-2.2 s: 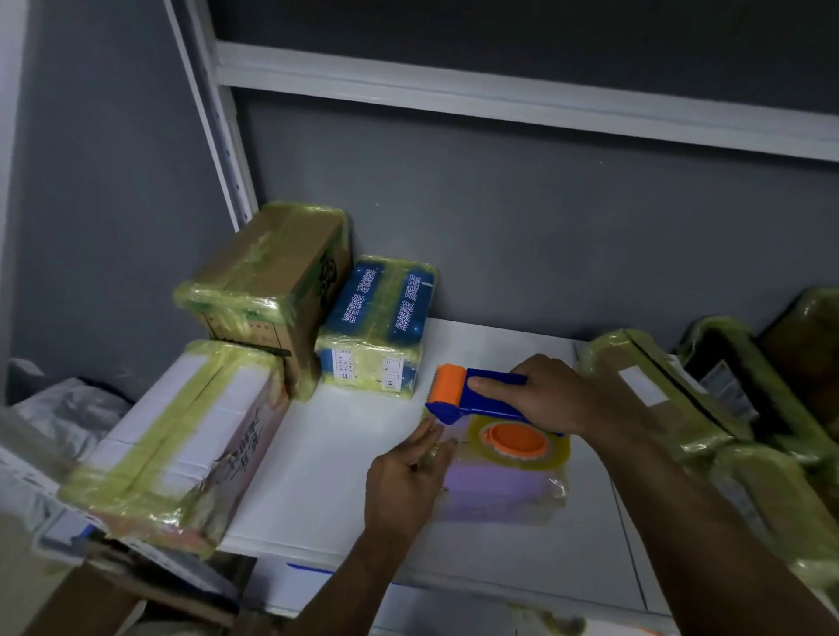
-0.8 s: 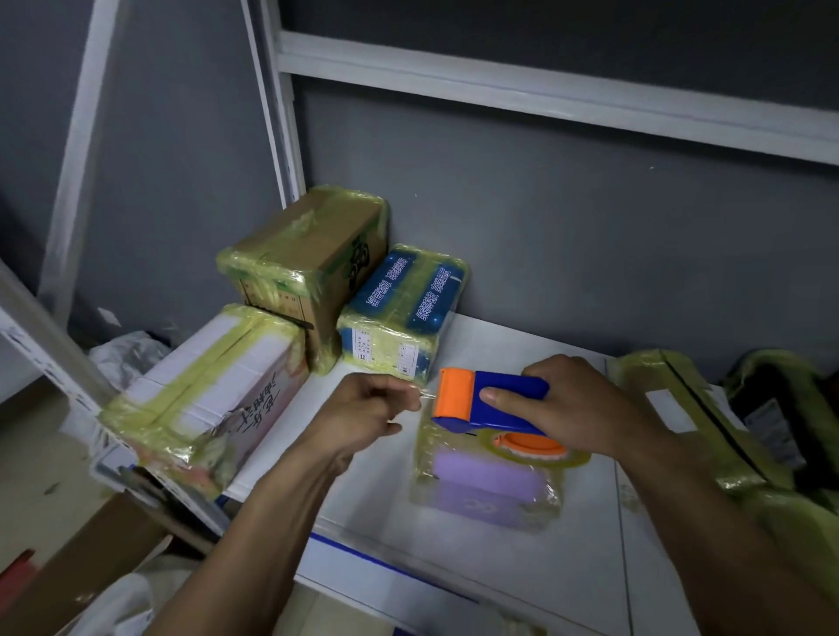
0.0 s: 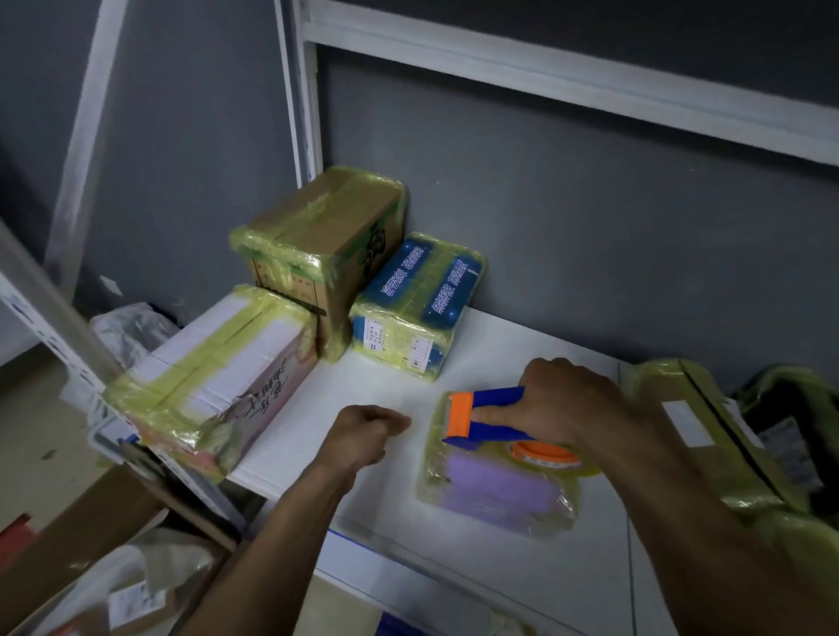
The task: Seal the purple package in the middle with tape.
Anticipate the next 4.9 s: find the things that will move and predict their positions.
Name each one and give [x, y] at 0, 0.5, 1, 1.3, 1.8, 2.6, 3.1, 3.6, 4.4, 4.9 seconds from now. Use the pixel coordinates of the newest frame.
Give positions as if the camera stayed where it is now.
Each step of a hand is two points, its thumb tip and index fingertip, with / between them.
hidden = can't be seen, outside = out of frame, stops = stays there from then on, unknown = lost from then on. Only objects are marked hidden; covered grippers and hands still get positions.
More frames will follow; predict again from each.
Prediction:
small purple package: [498, 475] [498, 475] [498, 475] [500, 481] [499, 489] [510, 508] [505, 507] [473, 483] [479, 476] [479, 460]
blue and orange tape dispenser: [509, 424] [497, 425] [497, 424] [506, 424] [521, 434] [537, 456] [559, 470] [526, 452] [558, 466] [558, 464]
left hand: [402, 425]/[407, 421] [428, 429]/[401, 410] [450, 461]/[440, 419] [442, 448]/[435, 408] [438, 435]/[441, 409] [475, 501]/[507, 413] [473, 496]/[501, 408] [439, 476]/[468, 390] [467, 487]/[464, 409] [468, 488]/[474, 390]
right hand: [468, 416]/[527, 398] [460, 404]/[506, 390] [478, 371]/[525, 401] [505, 426]/[505, 389] [528, 423]/[520, 384] [541, 444]/[526, 408] [564, 460]/[548, 417] [528, 441]/[512, 403] [558, 452]/[541, 420] [558, 445]/[540, 421]

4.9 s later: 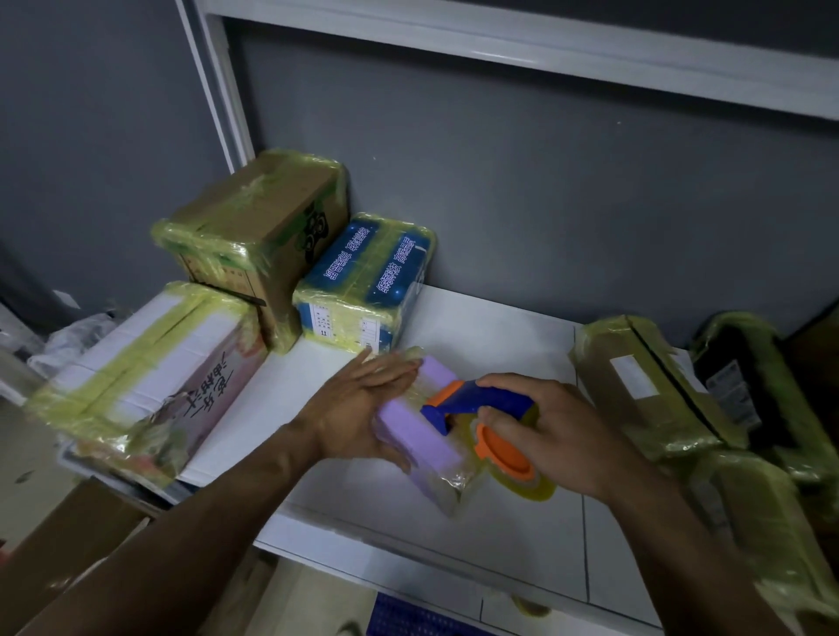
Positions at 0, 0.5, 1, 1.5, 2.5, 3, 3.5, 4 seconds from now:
small purple package: [427, 433] [431, 430] [439, 429] [395, 418] [393, 418] [385, 410] [393, 408] [397, 404]
blue and orange tape dispenser: [488, 428] [494, 431] [521, 446] [467, 441] [481, 460] [473, 454] [496, 480] [504, 487]
left hand: [413, 461]/[417, 365] [437, 468]/[435, 378] [441, 465]/[439, 381] [392, 460]/[396, 367] [413, 475]/[414, 376] [411, 470]/[410, 380] [418, 470]/[432, 398] [425, 464]/[437, 400]
right hand: [485, 408]/[470, 388] [492, 412]/[481, 388] [520, 435]/[505, 403] [463, 435]/[452, 404] [490, 467]/[482, 419] [480, 462]/[476, 413] [507, 495]/[502, 445] [503, 482]/[516, 507]

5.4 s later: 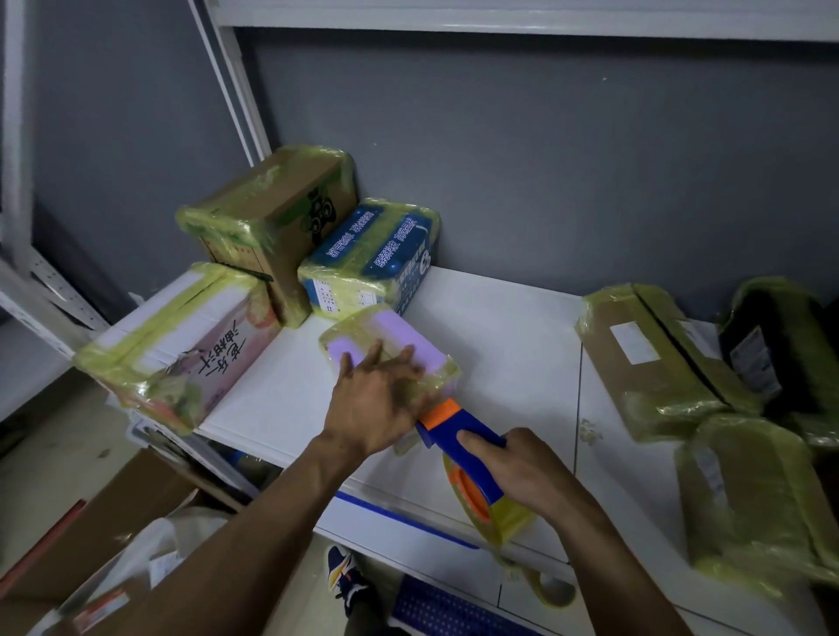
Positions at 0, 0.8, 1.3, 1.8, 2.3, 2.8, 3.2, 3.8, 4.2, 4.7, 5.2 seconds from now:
small purple package: [388, 370] [382, 367] [418, 365] [477, 350] [483, 343] stops
blue and orange tape dispenser: [472, 460] [476, 448] [559, 419] [583, 436] [566, 425] [549, 428] [542, 430] [532, 432] [524, 424] [502, 379] [495, 370]
left hand: [436, 387]/[423, 369] [427, 376]/[412, 351] [476, 394]/[459, 356] [498, 396]/[479, 334] [488, 396]/[484, 325] [477, 371]/[493, 388] [483, 384]/[488, 384] [441, 387]/[442, 387] [421, 388]/[424, 391] [419, 365]/[419, 367] [433, 370]/[438, 372]
right hand: [457, 434]/[479, 465] [455, 430]/[494, 448] [552, 403]/[563, 446] [577, 426]/[567, 443] [558, 421]/[571, 444] [543, 434]/[557, 438] [539, 440]/[549, 440] [525, 443]/[550, 444] [514, 429]/[554, 439] [473, 388]/[529, 361] [468, 379]/[517, 345]

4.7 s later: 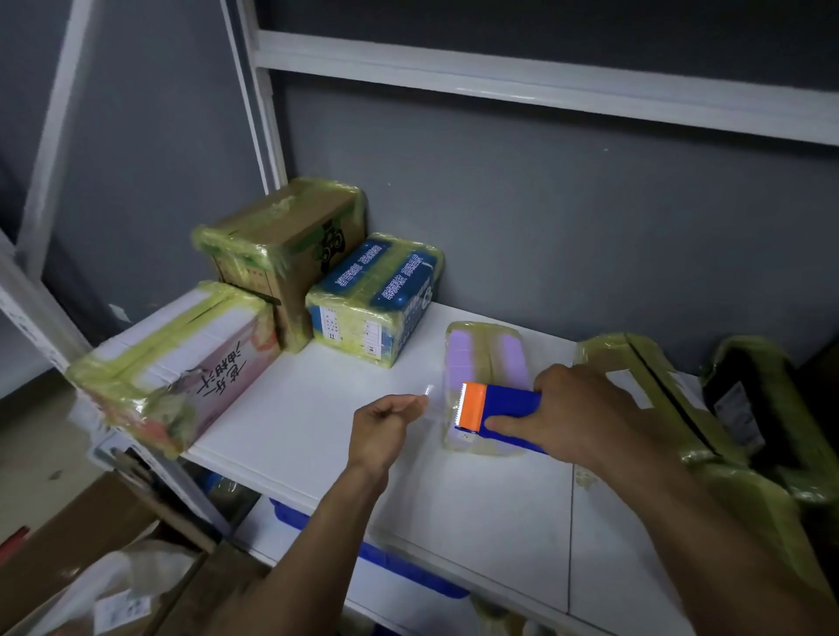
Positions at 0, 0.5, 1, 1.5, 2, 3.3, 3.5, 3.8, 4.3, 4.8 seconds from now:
small purple package: [486, 380] [486, 380] [486, 380] [486, 377] [486, 383] [482, 394] [476, 394] [477, 393] [461, 390] [459, 392]
blue and orange tape dispenser: [511, 417] [502, 408] [508, 409] [526, 415] [549, 417] [563, 425] [558, 431] [558, 434] [527, 441] [540, 447]
left hand: [426, 398]/[425, 401] [437, 404]/[441, 406] [445, 417]/[455, 394] [472, 419]/[470, 385] [474, 425]/[466, 389] [459, 428]/[468, 398] [447, 441]/[470, 411] [478, 438]/[474, 411] [442, 430]/[459, 406] [439, 427]/[451, 409]
right hand: [484, 425]/[537, 401] [476, 415]/[524, 385] [484, 414]/[531, 387] [500, 427]/[545, 404] [524, 431]/[569, 400] [541, 437]/[587, 414] [532, 442]/[576, 418] [530, 445]/[577, 424] [502, 446]/[546, 434] [520, 457]/[563, 440]

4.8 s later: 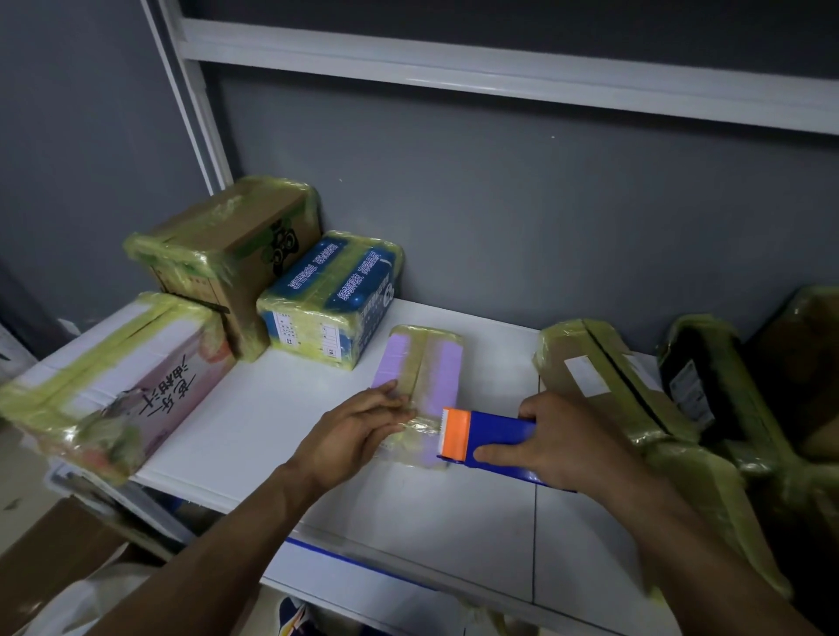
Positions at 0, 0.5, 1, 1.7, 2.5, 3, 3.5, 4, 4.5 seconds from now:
blue and orange tape dispenser: [496, 443] [499, 443] [489, 450] [502, 455] [537, 478] [513, 469] [490, 461] [485, 458] [517, 449]
left hand: [397, 429]/[410, 409] [400, 441]/[429, 407] [417, 427]/[422, 411] [409, 440]/[434, 414] [423, 430]/[430, 414] [426, 437]/[428, 413] [440, 439]/[429, 414] [440, 436]/[430, 411] [443, 423]/[425, 380]
right hand: [474, 455]/[518, 434] [474, 451]/[520, 432] [465, 458]/[507, 441] [476, 462]/[519, 448] [513, 486]/[556, 478] [484, 473]/[529, 463] [459, 459]/[510, 456] [457, 450]/[504, 448] [500, 430]/[529, 458]

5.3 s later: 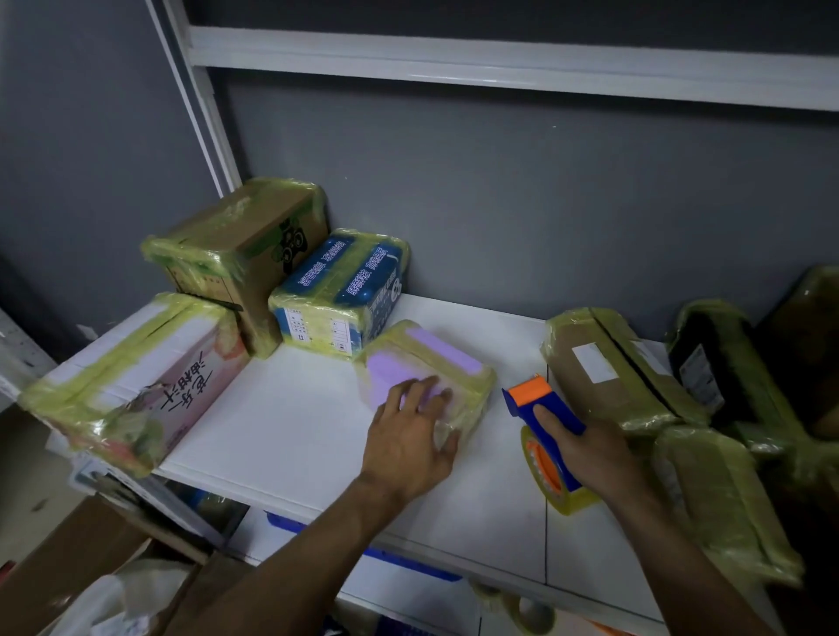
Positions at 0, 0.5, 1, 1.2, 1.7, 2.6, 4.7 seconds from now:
small purple package: [425, 384] [457, 377] [454, 372] [454, 372] [454, 372] [454, 372] [442, 365]
blue and orange tape dispenser: [551, 441] [548, 433] [514, 449] [506, 454] [501, 447] [477, 410] [523, 413]
left hand: [461, 433]/[448, 390] [439, 406]/[443, 384] [433, 392]/[440, 382] [441, 416]/[449, 423] [374, 407]/[385, 412] [414, 395]/[400, 384] [409, 393]/[439, 379]
right hand: [540, 409]/[557, 440] [543, 418]/[551, 443] [504, 452]/[531, 459] [498, 459]/[525, 462] [491, 450]/[533, 455] [445, 414]/[503, 391] [495, 416]/[539, 411]

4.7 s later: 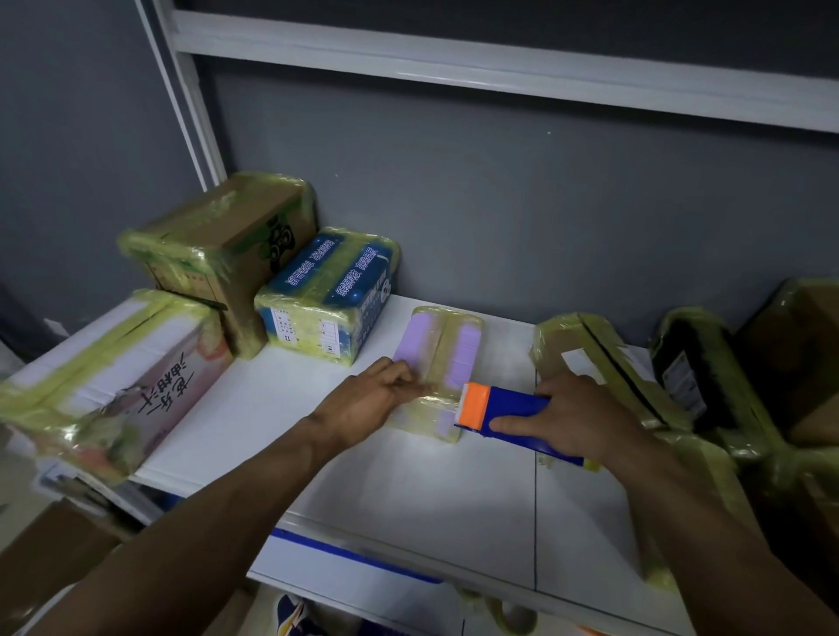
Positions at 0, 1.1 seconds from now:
left hand: [401, 398]/[430, 383] [411, 407]/[451, 379]
right hand: [489, 422]/[531, 417] [502, 434]/[540, 421]

